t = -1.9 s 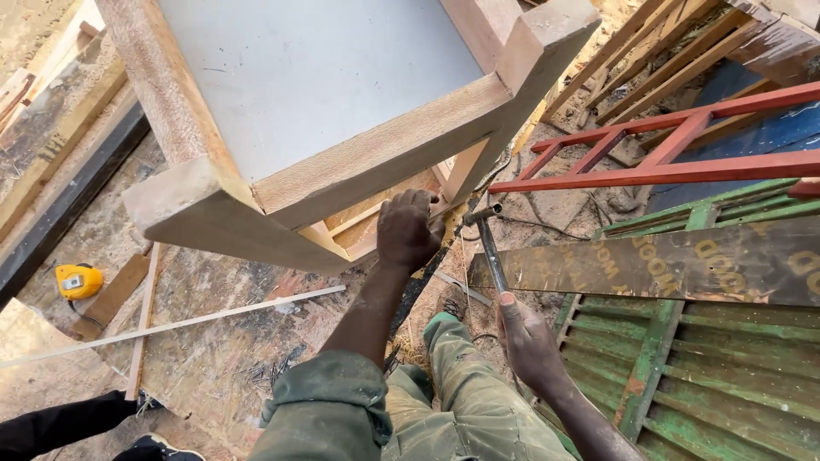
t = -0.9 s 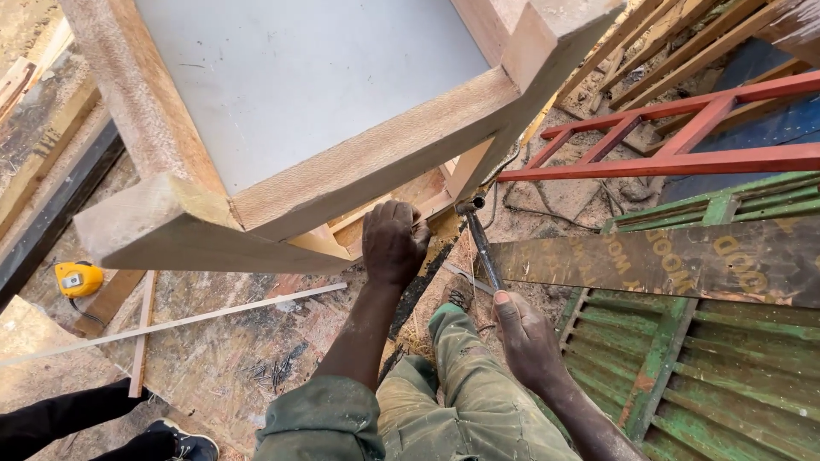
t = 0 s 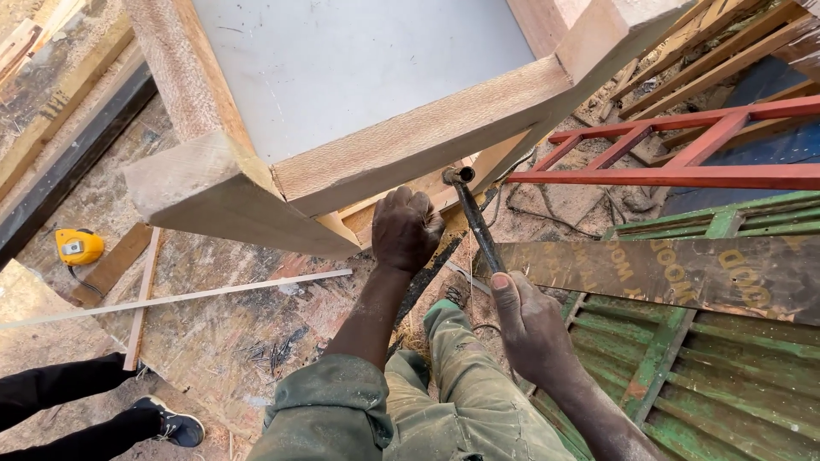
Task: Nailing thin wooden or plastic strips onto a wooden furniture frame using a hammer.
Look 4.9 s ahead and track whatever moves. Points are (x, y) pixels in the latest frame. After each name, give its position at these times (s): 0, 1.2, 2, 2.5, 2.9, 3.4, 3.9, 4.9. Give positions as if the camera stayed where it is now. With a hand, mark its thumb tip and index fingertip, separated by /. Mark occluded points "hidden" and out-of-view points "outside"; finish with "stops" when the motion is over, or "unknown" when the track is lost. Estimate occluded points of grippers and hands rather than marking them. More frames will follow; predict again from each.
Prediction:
metal-handled hammer: (478, 225) (483, 224) (499, 283) (502, 294) (467, 320) (394, 336) (433, 285) (412, 254)
short thin wooden strip: hidden hidden hidden hidden (368, 320) (314, 378) (365, 281) (356, 279)
left hand: (436, 216)/(424, 211) (436, 215)/(424, 217) (382, 246)/(380, 235) (443, 199)/(438, 184) (360, 367)/(382, 365) (309, 411)/(320, 435) (355, 316)/(371, 319) (356, 317)/(361, 317)
right hand: (500, 277)/(499, 306) (491, 281)/(489, 300) (517, 332)/(512, 370) (524, 343)/(511, 369) (489, 360)/(501, 394) (412, 388)/(438, 422) (448, 351)/(456, 383) (429, 334)/(446, 353)

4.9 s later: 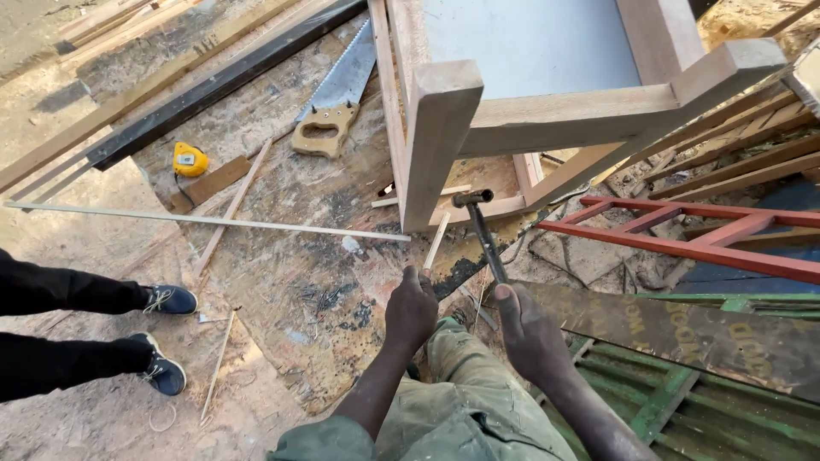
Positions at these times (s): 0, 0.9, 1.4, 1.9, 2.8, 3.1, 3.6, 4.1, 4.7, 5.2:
metal-handled hammer: (486, 239) (473, 320) (442, 293) stops
short thin wooden strip: (434, 246) (427, 281) (477, 247) (503, 231) (503, 215) (498, 218) (481, 220) (457, 224) stops
left hand: (428, 276)/(426, 281) (419, 312)/(418, 321) (484, 257)/(489, 259) (519, 267)/(513, 270) (453, 223)/(442, 226) (451, 225)/(442, 227) (461, 250)/(461, 265) (437, 229)/(439, 236) (433, 229)/(440, 234) (439, 229)/(448, 236)
right hand: (503, 295)/(505, 322) (482, 356)/(499, 383) (476, 295)/(477, 293) (542, 236)/(533, 242) (535, 199)/(530, 213) (529, 202)/(524, 215) (505, 211)/(505, 216) (464, 229)/(466, 222) stops

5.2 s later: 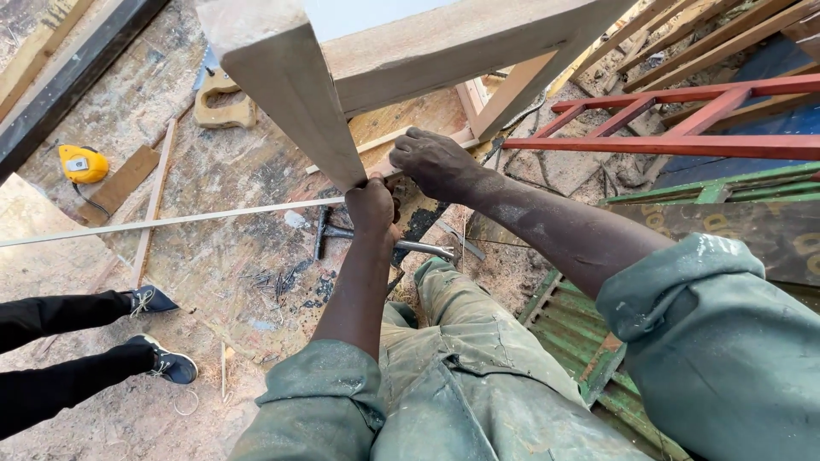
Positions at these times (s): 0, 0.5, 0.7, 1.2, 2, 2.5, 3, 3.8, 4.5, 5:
metal-handled hammer: (400, 243) (400, 243) (400, 243) (391, 260) (444, 202) (443, 197) (430, 170) (431, 192) (524, 245) (534, 234)
short thin wooden strip: (395, 170) (405, 165) (403, 164) (420, 154) stops
left hand: (376, 177)/(388, 183) (374, 176)/(386, 181) (378, 178)/(386, 188) (376, 187)/(335, 189) (372, 176)/(336, 167) (368, 175)/(333, 164) (372, 173)/(334, 167) (372, 170)/(337, 166) (482, 140)/(471, 132) (474, 137)/(484, 129)
right hand: (411, 169)/(403, 164) (428, 162)/(423, 155) (416, 181)/(420, 172) (415, 282)/(417, 272) (457, 240)/(463, 267) (450, 237)/(461, 259) (444, 215)/(451, 231) (443, 226)/(447, 235) (547, 279)/(537, 316) (550, 272)/(547, 303)

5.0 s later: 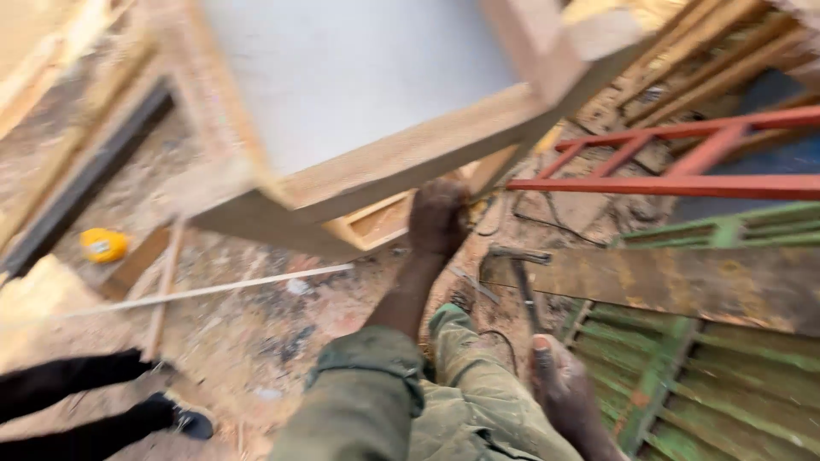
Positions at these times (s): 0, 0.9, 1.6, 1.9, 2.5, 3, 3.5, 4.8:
metal-handled hammer: (527, 296) (453, 313) (490, 320) (503, 312) (499, 263) (476, 232) (491, 234) (476, 231)
left hand: (456, 208)/(465, 200) (237, 362)/(236, 355) (351, 330)/(361, 329) (439, 210)/(445, 206) (437, 205)/(451, 205) (430, 211)/(446, 200) (450, 212)/(446, 200) (462, 200)/(430, 174)
right hand: (538, 344)/(538, 375) (472, 354)/(483, 390) (505, 364)/(502, 397) (517, 356)/(514, 389) (516, 312)/(512, 341) (496, 274)/(498, 303) (509, 283)/(505, 310) (496, 270)/(495, 297)

